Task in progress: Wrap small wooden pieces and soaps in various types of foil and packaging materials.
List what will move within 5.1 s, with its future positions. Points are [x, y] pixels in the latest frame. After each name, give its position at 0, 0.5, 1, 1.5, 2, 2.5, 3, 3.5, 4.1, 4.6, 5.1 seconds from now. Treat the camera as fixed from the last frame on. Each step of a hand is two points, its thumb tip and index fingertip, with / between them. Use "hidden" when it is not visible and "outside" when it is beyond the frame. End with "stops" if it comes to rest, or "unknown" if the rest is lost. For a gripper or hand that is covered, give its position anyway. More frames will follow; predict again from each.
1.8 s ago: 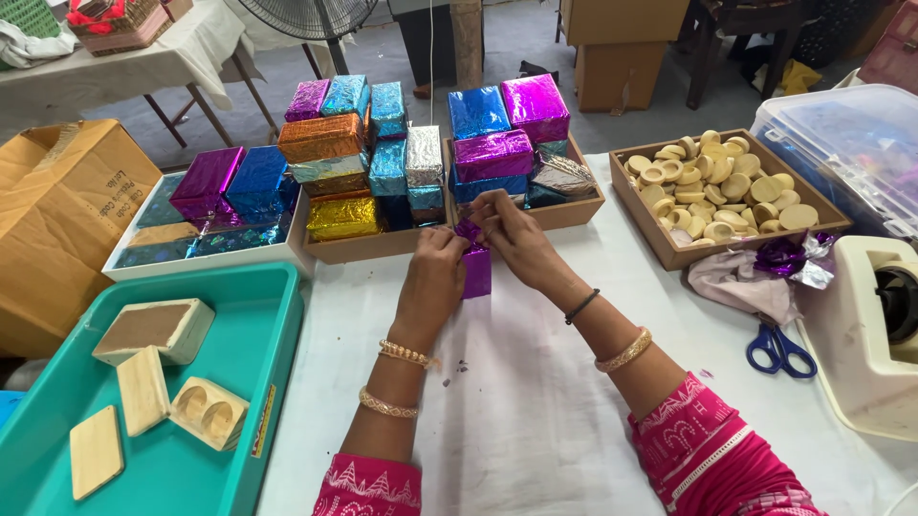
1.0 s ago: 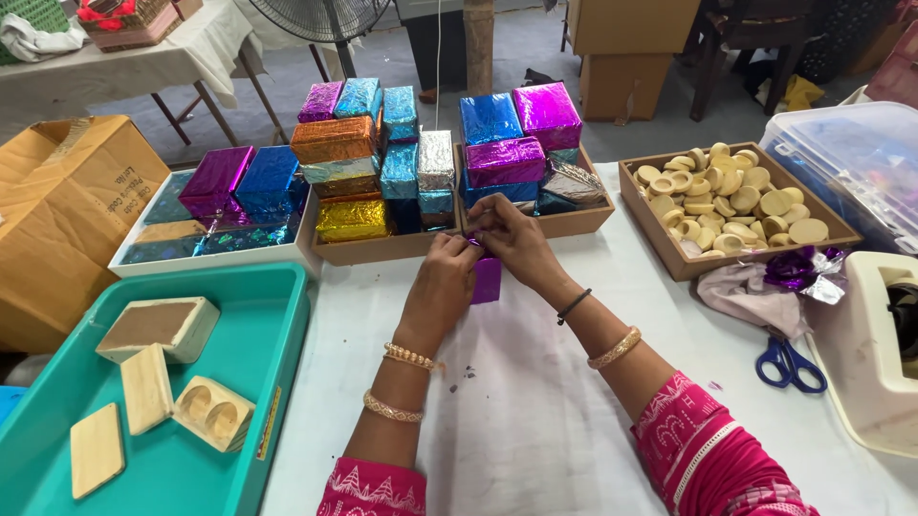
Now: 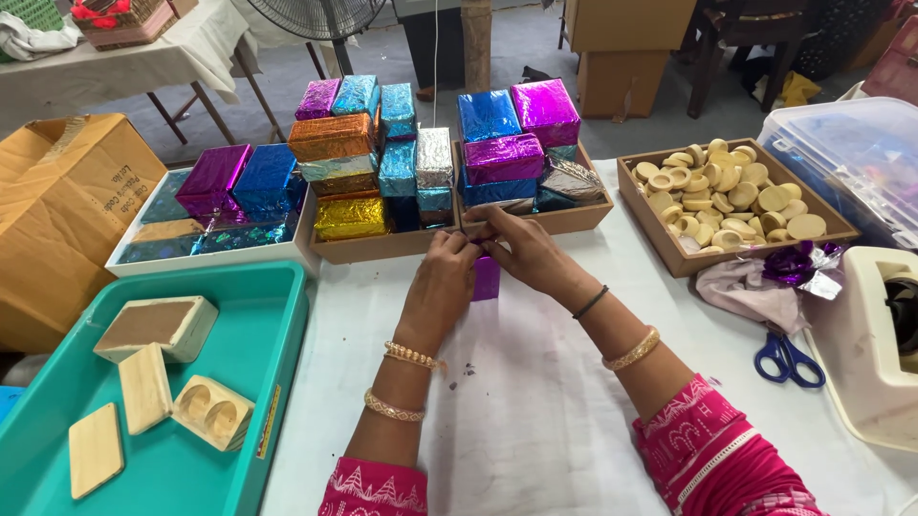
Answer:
small purple foil-wrapped box: [486, 275] [480, 272] [480, 273] [481, 270] [481, 270] [481, 262] [475, 258] stops
left hand: [470, 263]/[480, 249] [472, 264]/[464, 223] [475, 262]/[473, 233] [476, 261]/[478, 241] [475, 258]/[478, 243] [474, 257]/[476, 241] [464, 251]/[465, 236] stops
right hand: [484, 246]/[472, 215] [482, 259]/[468, 219] [479, 252]/[474, 228] [493, 234]/[488, 217] [488, 243]/[488, 226] [627, 241]/[638, 217] outside [913, 342]/[913, 346] outside outside [817, 393]/[821, 399]

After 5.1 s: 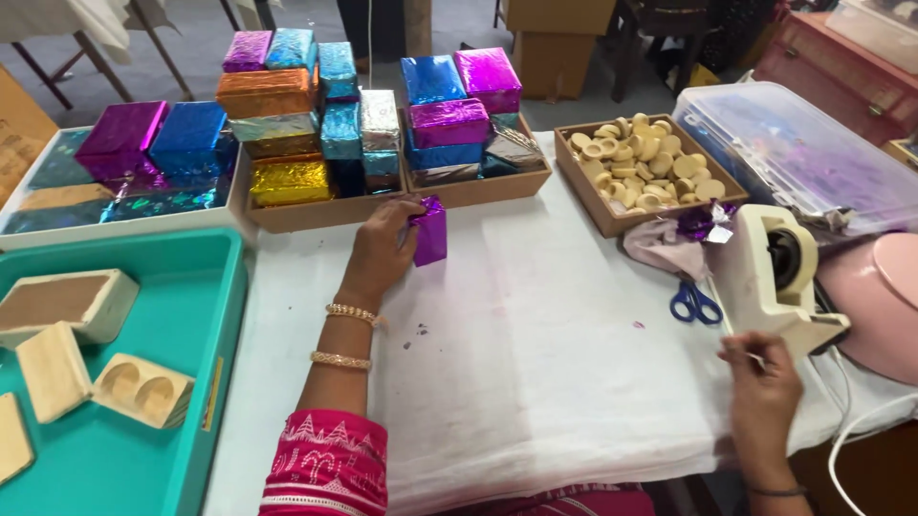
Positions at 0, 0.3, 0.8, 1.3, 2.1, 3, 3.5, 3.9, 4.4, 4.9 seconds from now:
small purple foil-wrapped box: [429, 231] [431, 235] [434, 241] [432, 243] [427, 235] [433, 214] [435, 207] [435, 198] [400, 170] [349, 106]
left hand: [416, 227]/[420, 206] [417, 229]/[420, 212] [418, 233]/[419, 217] [418, 232]/[418, 218] [428, 244]/[420, 204] [418, 240]/[444, 214] [404, 244]/[424, 204] [452, 236]/[418, 188] [416, 211]/[380, 171] [363, 142]/[335, 113]
right hand: [732, 339]/[734, 344] [582, 254]/[589, 251] [432, 202]/[446, 203] [430, 213]/[444, 200] [444, 211]/[433, 201] [453, 198]/[442, 187] [448, 201]/[450, 178] [443, 200]/[458, 168] [477, 184]/[463, 183] [455, 206]/[443, 219]

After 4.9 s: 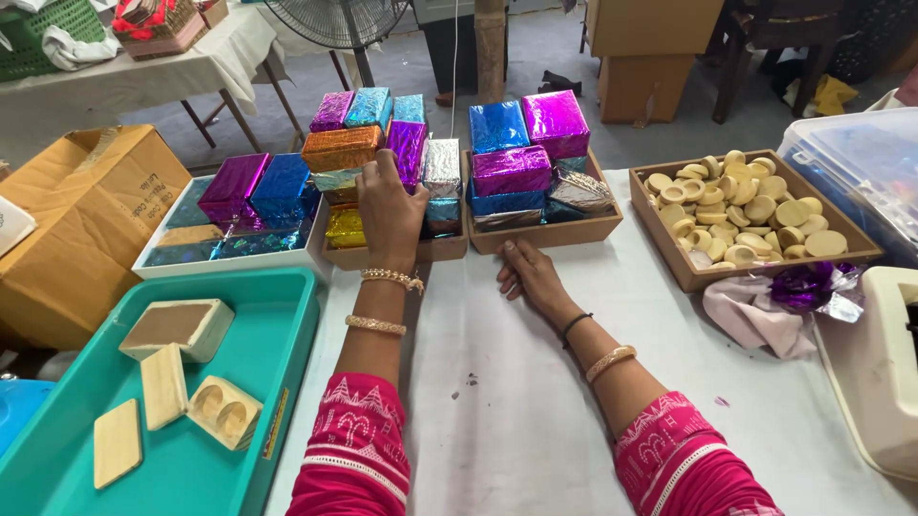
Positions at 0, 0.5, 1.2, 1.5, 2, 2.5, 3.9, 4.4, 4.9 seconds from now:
wooden block with two round recesses: [225, 413] [225, 413] [225, 413] [225, 413] [225, 413] [221, 413] [533, 272] [518, 313] [518, 313]
flat wooden lid: [163, 386] [163, 386] [163, 386] [163, 386] [163, 386] [147, 371] [447, 243] [454, 242] [469, 246]
pale pink cloth: [757, 314] [757, 314] [757, 314] [757, 314] [757, 314] [757, 314] [757, 314] [729, 300] [701, 287]
left hand: [419, 185]/[393, 161] [425, 192]/[392, 170] [422, 177]/[393, 163] [378, 185]/[373, 184] [278, 269]/[263, 261] [204, 423]/[223, 382] [457, 257]/[474, 254] [464, 252]/[479, 249] [478, 255]/[494, 257]
right hand: [509, 244]/[498, 255] [506, 247]/[496, 263] [504, 249]/[496, 266] [498, 258]/[496, 268] [499, 274]/[496, 273] [498, 277]/[495, 275] [512, 262]/[503, 235] [649, 279]/[678, 254] [696, 240]/[694, 231]

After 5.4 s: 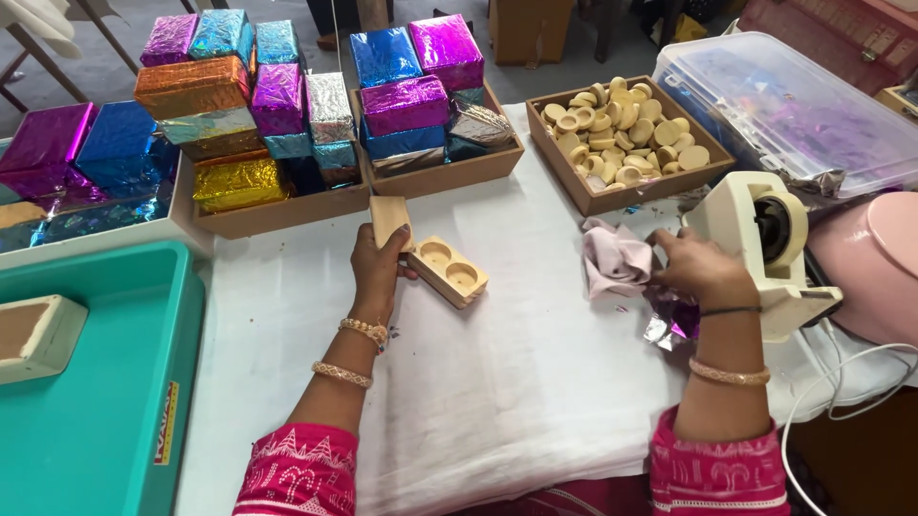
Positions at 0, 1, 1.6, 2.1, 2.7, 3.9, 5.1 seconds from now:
wooden block with two round recesses: [448, 271] [448, 271] hidden hidden [429, 261] [439, 304] [443, 288]
flat wooden lid: [390, 222] [396, 222] [409, 228] [411, 225] [413, 227] [443, 204] [471, 219]
pale pink cloth: [614, 258] [609, 300] [433, 263] [440, 277] [447, 292] [473, 284] [557, 230]
crumpled purple and silver foil sheet: [671, 321] [383, 292] [368, 315] [391, 309] [394, 295] [406, 282] [389, 313]
left hand: [405, 225]/[397, 229] [407, 231]/[410, 225] [410, 267]/[405, 239] [426, 246]/[398, 224] [419, 242]/[403, 222] [425, 226]/[423, 198] [432, 257]/[431, 232]
right hand: [652, 284]/[657, 237] [551, 247]/[567, 199] [444, 265]/[436, 244] [444, 269]/[445, 258] [436, 282]/[455, 284] [454, 241]/[445, 237] [469, 252]/[473, 247]

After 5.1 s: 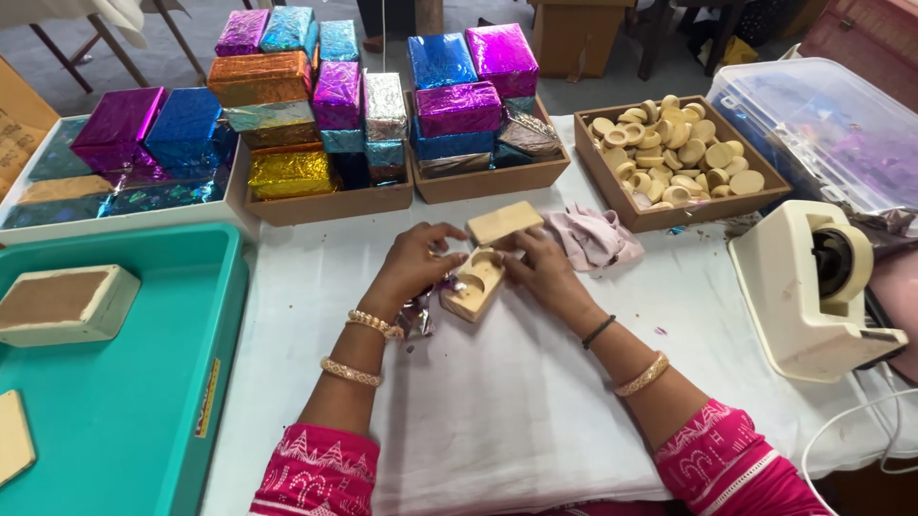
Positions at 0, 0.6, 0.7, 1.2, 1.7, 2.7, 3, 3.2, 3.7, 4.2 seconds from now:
pale pink cloth: [592, 238] [592, 238] [592, 238] [592, 238] [577, 241] [538, 180] [547, 213] [550, 231] [576, 228] [576, 228]
crumpled purple and silver foil sheet: [423, 308] [422, 296] [425, 293] [448, 307] [425, 308] [422, 321] [424, 318] [425, 317] [410, 292] [411, 296]
small round wooden cup: hidden hidden hidden [472, 225] [452, 233] [478, 268] [487, 270] stops
left hand: [463, 258]/[464, 233] [443, 245]/[445, 240] [443, 244]/[446, 239] [488, 256]/[467, 198] [468, 250]/[450, 221] [487, 288]/[476, 255] [486, 282]/[476, 267] [474, 276]/[468, 271] [440, 236]/[436, 229] [441, 240]/[442, 217]
right hand: [500, 256]/[504, 251] [622, 174]/[619, 168] [619, 168]/[624, 164] [479, 218]/[484, 211] [577, 244]/[568, 224] [538, 191]/[547, 172] [557, 248]/[536, 207] [554, 247]/[533, 213] [609, 142]/[618, 130] [582, 118]/[594, 123]

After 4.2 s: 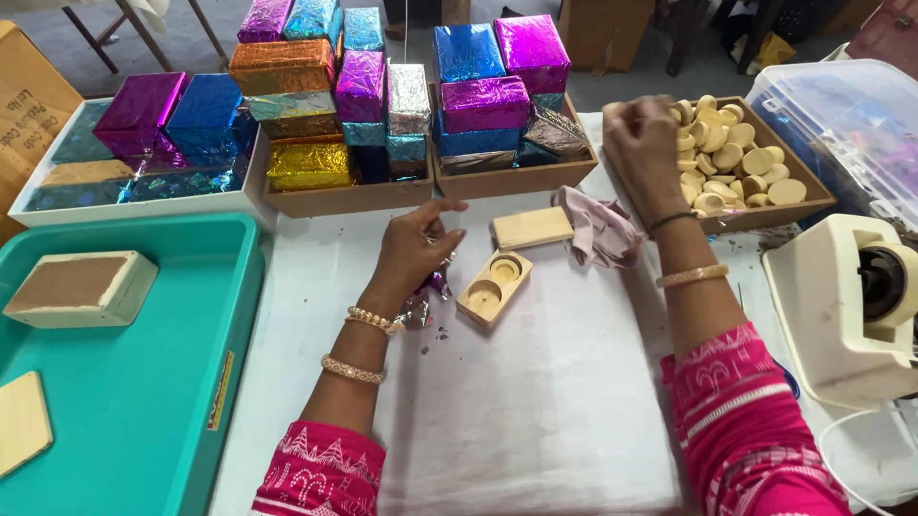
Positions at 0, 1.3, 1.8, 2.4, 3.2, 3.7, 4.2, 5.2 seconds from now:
wooden block with two round recesses: [495, 288] [495, 288] [495, 288] [495, 288] [496, 274] [496, 280] [495, 262] hidden
flat wooden lid: [532, 228] [532, 228] [532, 228] [532, 228] [543, 255] [500, 248] [493, 240] hidden
pale pink cloth: [600, 229] [592, 223] [469, 232] [601, 212] [632, 249] stops
crumpled purple and silver foil sheet: [426, 294] [432, 301] [439, 303] [418, 318] [420, 319] [448, 328] [439, 316] [480, 229]
small round wooden cup: [615, 113] [477, 238] [479, 262] [481, 293] [486, 280] hidden hidden hidden
left hand: [458, 237]/[461, 213] [477, 256]/[476, 228] [468, 241]/[459, 224] [473, 303]/[486, 272] [489, 330]/[463, 287] [519, 296]/[475, 252] [496, 273]/[463, 234] [472, 239]/[472, 206]
right hand: [611, 115]/[623, 120] [600, 215]/[579, 199] [465, 228]/[468, 207] [608, 221]/[610, 187] [534, 244]/[537, 220] [562, 263]/[545, 218] [568, 263]/[562, 234] [518, 185]/[510, 178]

